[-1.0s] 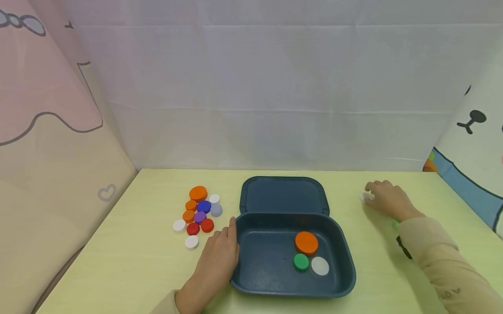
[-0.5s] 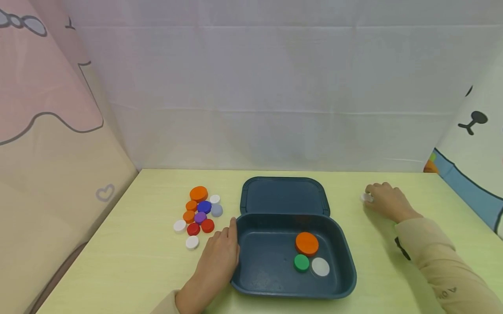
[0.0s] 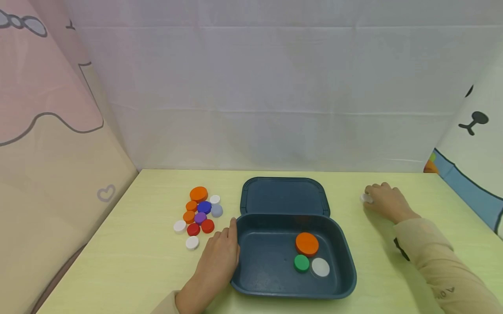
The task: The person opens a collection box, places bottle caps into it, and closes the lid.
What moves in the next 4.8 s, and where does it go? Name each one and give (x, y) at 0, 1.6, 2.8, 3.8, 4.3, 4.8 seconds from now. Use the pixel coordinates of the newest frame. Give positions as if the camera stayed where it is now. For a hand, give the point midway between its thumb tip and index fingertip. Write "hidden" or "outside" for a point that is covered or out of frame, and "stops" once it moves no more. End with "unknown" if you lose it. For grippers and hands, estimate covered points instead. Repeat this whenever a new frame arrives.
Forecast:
small white bottle cap: (367, 199) (331, 210) (293, 248) (289, 252) stops
right hand: (364, 199) (333, 213) (293, 248) (289, 251) (296, 244) (320, 224)

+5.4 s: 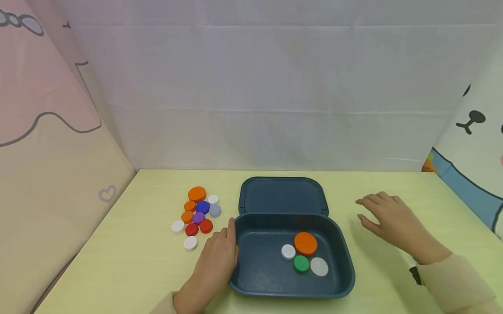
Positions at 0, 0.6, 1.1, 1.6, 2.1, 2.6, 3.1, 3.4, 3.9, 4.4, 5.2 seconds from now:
dark blue bottle cap: (389, 210) (389, 210) (389, 210) (388, 209) (389, 210) (388, 209) (373, 206) (359, 209) (332, 224) (308, 251) (291, 270)
right hand: (354, 209) (382, 210) (386, 210) (386, 212) (387, 212) (386, 212) (374, 210) (360, 213) (332, 228) (308, 254) (289, 271)

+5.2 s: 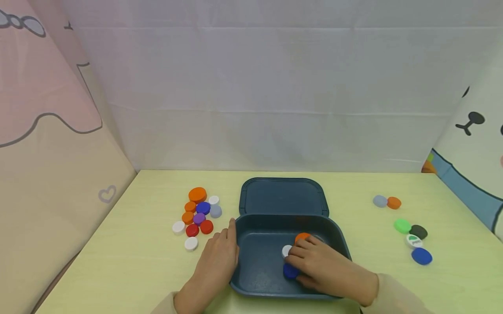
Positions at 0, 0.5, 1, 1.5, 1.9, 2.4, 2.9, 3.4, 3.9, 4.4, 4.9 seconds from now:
right hand: (289, 271) (289, 273) (297, 264) (317, 238) (341, 221) (364, 217) (389, 220) (400, 222) (403, 227) (401, 227) (396, 223)

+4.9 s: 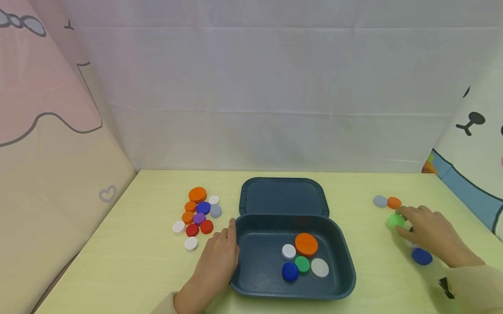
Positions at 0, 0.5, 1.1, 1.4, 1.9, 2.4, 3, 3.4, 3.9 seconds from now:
light green bottle cap: (395, 222) (380, 218) (354, 222) (340, 231) (325, 247) (324, 252) stops
right hand: (396, 224) (380, 221) (356, 226) (341, 236) (324, 249) (323, 253) (324, 255) (324, 254) (337, 242)

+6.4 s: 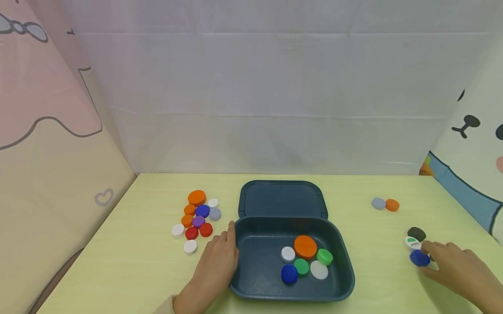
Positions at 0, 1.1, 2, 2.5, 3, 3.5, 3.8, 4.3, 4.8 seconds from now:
dark blue bottle cap: (420, 257) (419, 256) (384, 244) (350, 249) (327, 263) (317, 270) (315, 272) (312, 279) (312, 279)
right hand: (421, 268) (418, 260) (382, 249) (344, 252) (323, 265) (315, 272) (313, 274) (313, 276) (314, 270)

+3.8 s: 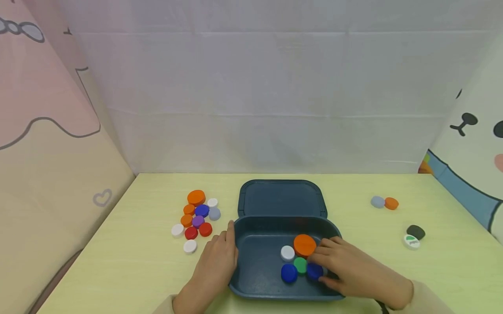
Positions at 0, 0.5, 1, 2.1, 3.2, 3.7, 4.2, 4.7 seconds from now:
right hand: (313, 273) (312, 275) (313, 269) (353, 234) (401, 237) (408, 241) (408, 244) (405, 242)

